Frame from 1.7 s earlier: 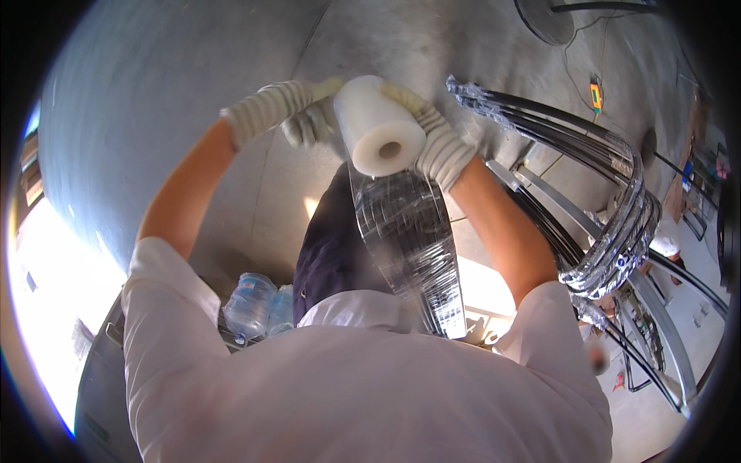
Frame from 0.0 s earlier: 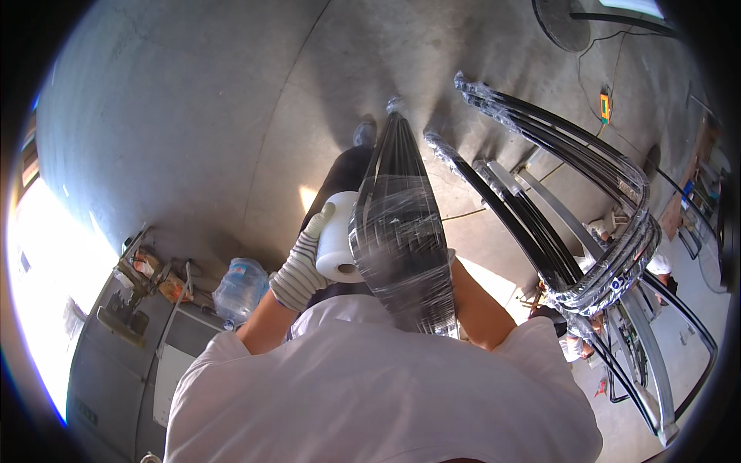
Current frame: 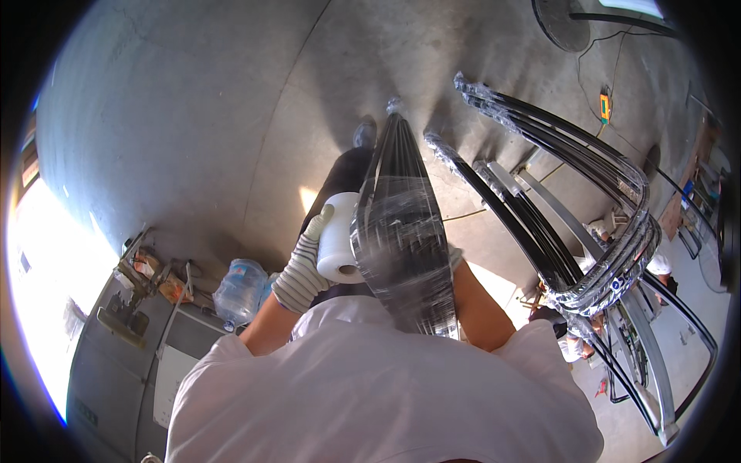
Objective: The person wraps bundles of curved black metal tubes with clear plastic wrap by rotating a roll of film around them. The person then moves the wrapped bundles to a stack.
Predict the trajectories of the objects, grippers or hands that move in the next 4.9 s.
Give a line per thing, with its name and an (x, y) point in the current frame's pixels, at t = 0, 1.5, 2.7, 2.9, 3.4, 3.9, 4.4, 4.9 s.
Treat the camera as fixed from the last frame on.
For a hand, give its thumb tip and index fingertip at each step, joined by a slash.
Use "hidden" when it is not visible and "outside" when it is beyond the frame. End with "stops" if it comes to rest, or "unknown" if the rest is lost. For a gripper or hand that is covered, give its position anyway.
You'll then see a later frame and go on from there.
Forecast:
roll of clear plastic film: (340, 238) (408, 119) (336, 194) (370, 154) (616, 192) (608, 159) (515, 245) (567, 291)
bundle of curved black metal tubes: (402, 241) (402, 241) (449, 232) (459, 222) (516, 208) (583, 214) (596, 222) (603, 231)
left hand: (320, 200)/(353, 207) (379, 79)/(395, 100) (299, 178)/(379, 165) (314, 129)/(406, 111) (623, 114)/(636, 148) (613, 109)/(624, 145) (530, 205)/(533, 237) (583, 301)/(590, 275)
right hand: (414, 202)/(400, 210) (442, 113)/(406, 113) (492, 285)/(489, 283) (514, 275)/(501, 266) (541, 267)/(530, 259) (547, 257)/(579, 261) (545, 258)/(581, 271) (566, 304)/(578, 282)

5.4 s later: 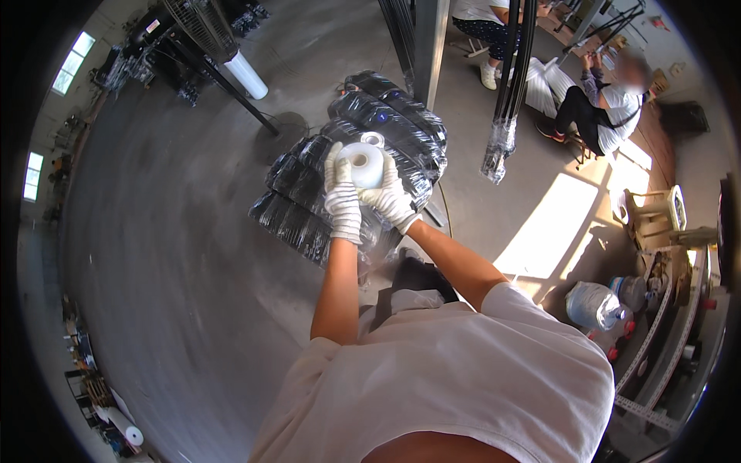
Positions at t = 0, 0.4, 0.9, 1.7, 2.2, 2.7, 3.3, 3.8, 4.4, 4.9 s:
small roll of blue stickers: (373, 140) (371, 139) (385, 128) (347, 230) (318, 248) (327, 234) (345, 230) (358, 228) (376, 215) (369, 214)
left hand: (343, 158)/(341, 146) (341, 159)/(336, 155) (344, 217)/(340, 202) (339, 229)/(330, 208) (305, 232)/(306, 228) (313, 224)/(309, 221) (325, 252)/(310, 235) (334, 216)/(304, 195) (371, 202)/(352, 183) (352, 209)/(342, 194)
right hand: (348, 193)/(377, 148) (379, 172)/(370, 147) (386, 139)/(390, 116) (345, 245)/(344, 226) (328, 260)/(324, 246) (335, 249)/(333, 235) (352, 246)/(348, 231) (361, 234)/(361, 224) (380, 225)/(373, 206) (372, 232)/(369, 217)

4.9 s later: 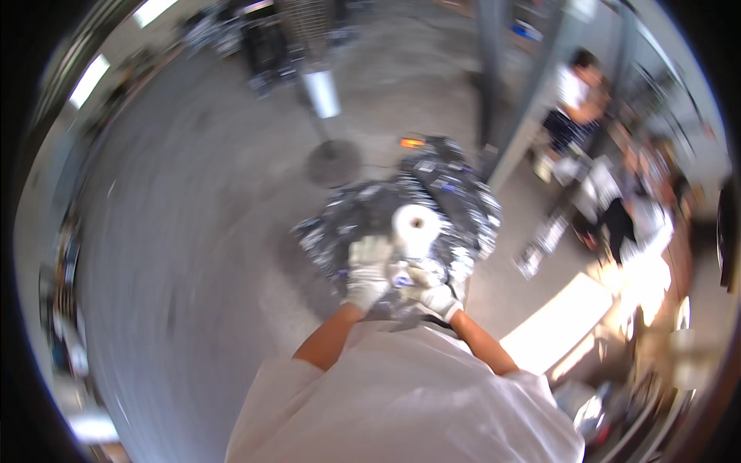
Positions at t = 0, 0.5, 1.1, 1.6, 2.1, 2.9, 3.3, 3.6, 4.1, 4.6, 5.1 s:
small roll of blue stickers: (404, 278) (445, 254) (445, 234) (446, 227) stops
bundle of curved black metal tubes: (581, 171) (581, 171) (581, 171) (581, 171) (581, 171) (581, 171) (572, 67) (583, 56) (578, 62) (596, 51) (578, 25)
left hand: (388, 266)/(385, 249) (387, 262)/(380, 244) (384, 261)/(379, 246) (381, 259)/(376, 247) (386, 255)/(383, 246) (546, 245)/(541, 230) (565, 180)/(551, 163) (563, 177)/(550, 157) (534, 140)/(532, 121) (487, 98)/(465, 94) (496, 113)/(495, 116)
right hand: (400, 294)/(402, 279) (437, 265)/(439, 254) (435, 252)/(445, 231) (437, 260)/(446, 230) (444, 320)/(442, 306) (551, 232)/(563, 219) (540, 218)/(549, 187) (537, 218)/(568, 194) (545, 203)/(574, 186) (549, 210)/(577, 191) (556, 214)/(564, 203)

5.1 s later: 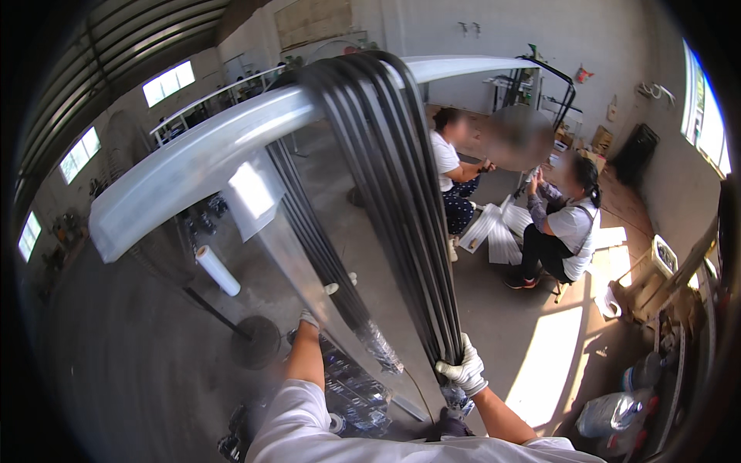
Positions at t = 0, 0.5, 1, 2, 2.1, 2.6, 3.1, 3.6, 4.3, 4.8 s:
bundle of curved black metal tubes: (365, 127) (379, 110) (203, 154) (173, 435) outside hidden hidden outside outside outside
left hand: (335, 281)/(342, 275) (337, 283)/(341, 269) (216, 238)/(219, 216) unknown
right hand: (433, 366)/(445, 337) (434, 360)/(448, 343) (396, 326)/(408, 262) unknown

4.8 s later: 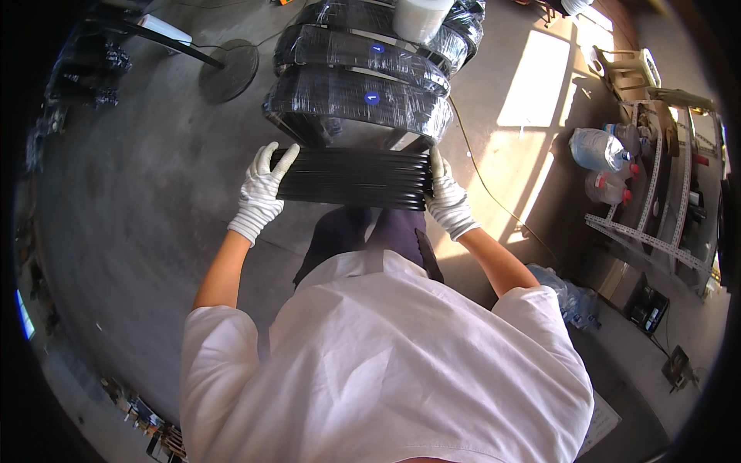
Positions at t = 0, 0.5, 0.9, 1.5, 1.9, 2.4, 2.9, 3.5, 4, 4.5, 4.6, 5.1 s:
roll of clear plastic film: (421, 16) (421, 16) (421, 16) (421, 16) (421, 16) (407, 12) (473, 122) (470, 159) (493, 168) (483, 174) stops
bundle of curved black metal tubes: (353, 178) (348, 187) (329, 199) (328, 188) (350, 158) (408, 162) stops
left hand: (276, 182)/(296, 147) (297, 188)/(304, 148) (312, 210)/(316, 198) (297, 169)/(303, 164) (328, 151)/(331, 152) (356, 190)/(339, 189) (434, 144)/(414, 127) (430, 152)/(430, 150) (454, 197)/(458, 198) (419, 188)/(420, 186) (415, 191)/(413, 186) (413, 236)/(409, 229)
right hand: (429, 194)/(434, 147) (381, 167)/(390, 149) (367, 162)/(392, 174) (370, 160)/(385, 169) (414, 171)/(418, 150) (394, 17)/outside (506, 108)/(452, 69) (503, 115)/(450, 127) (503, 126)/(466, 156) (510, 144)/(459, 162) (512, 140)/(460, 162) (500, 165)/(461, 157)

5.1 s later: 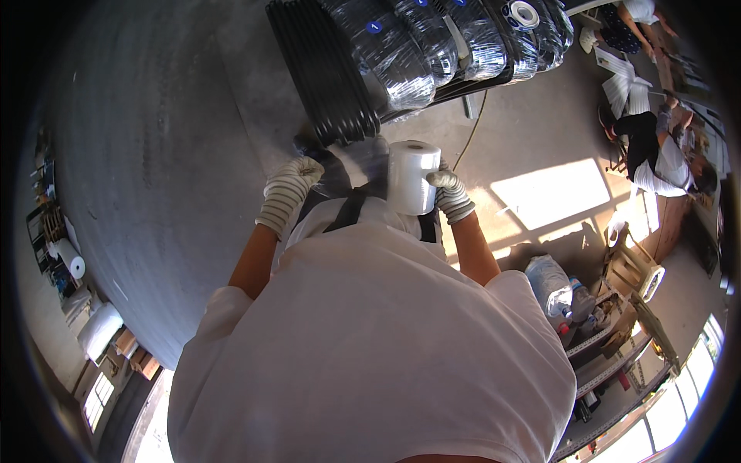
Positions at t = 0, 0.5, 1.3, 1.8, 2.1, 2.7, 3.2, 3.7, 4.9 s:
roll of clear plastic film: (412, 177) (412, 140) (368, 133) (315, 116) (314, 114) (326, 99) (298, 102) (300, 108) (306, 208)
bundle of curved black metal tubes: (322, 72) (323, 68) (277, 89) (239, 122) (246, 130) (236, 142) (268, 121) (270, 119) (266, 114)
left hand: (316, 176)/(319, 168) (316, 123)/(324, 120) (320, 133)/(329, 132) (289, 143)/(299, 137) (288, 142)/(299, 133) (294, 124)/(304, 114) (308, 101)/(315, 92) (299, 109)/(309, 100) (271, 199)/(307, 183)
right hand: (433, 176)/(410, 146) (410, 137)/(421, 114) (348, 162)/(381, 111) (295, 120)/(308, 97) (297, 137)/(301, 98) (282, 163)/(325, 124) (295, 149)/(341, 108) (296, 142)/(339, 106) (297, 170)/(326, 108)

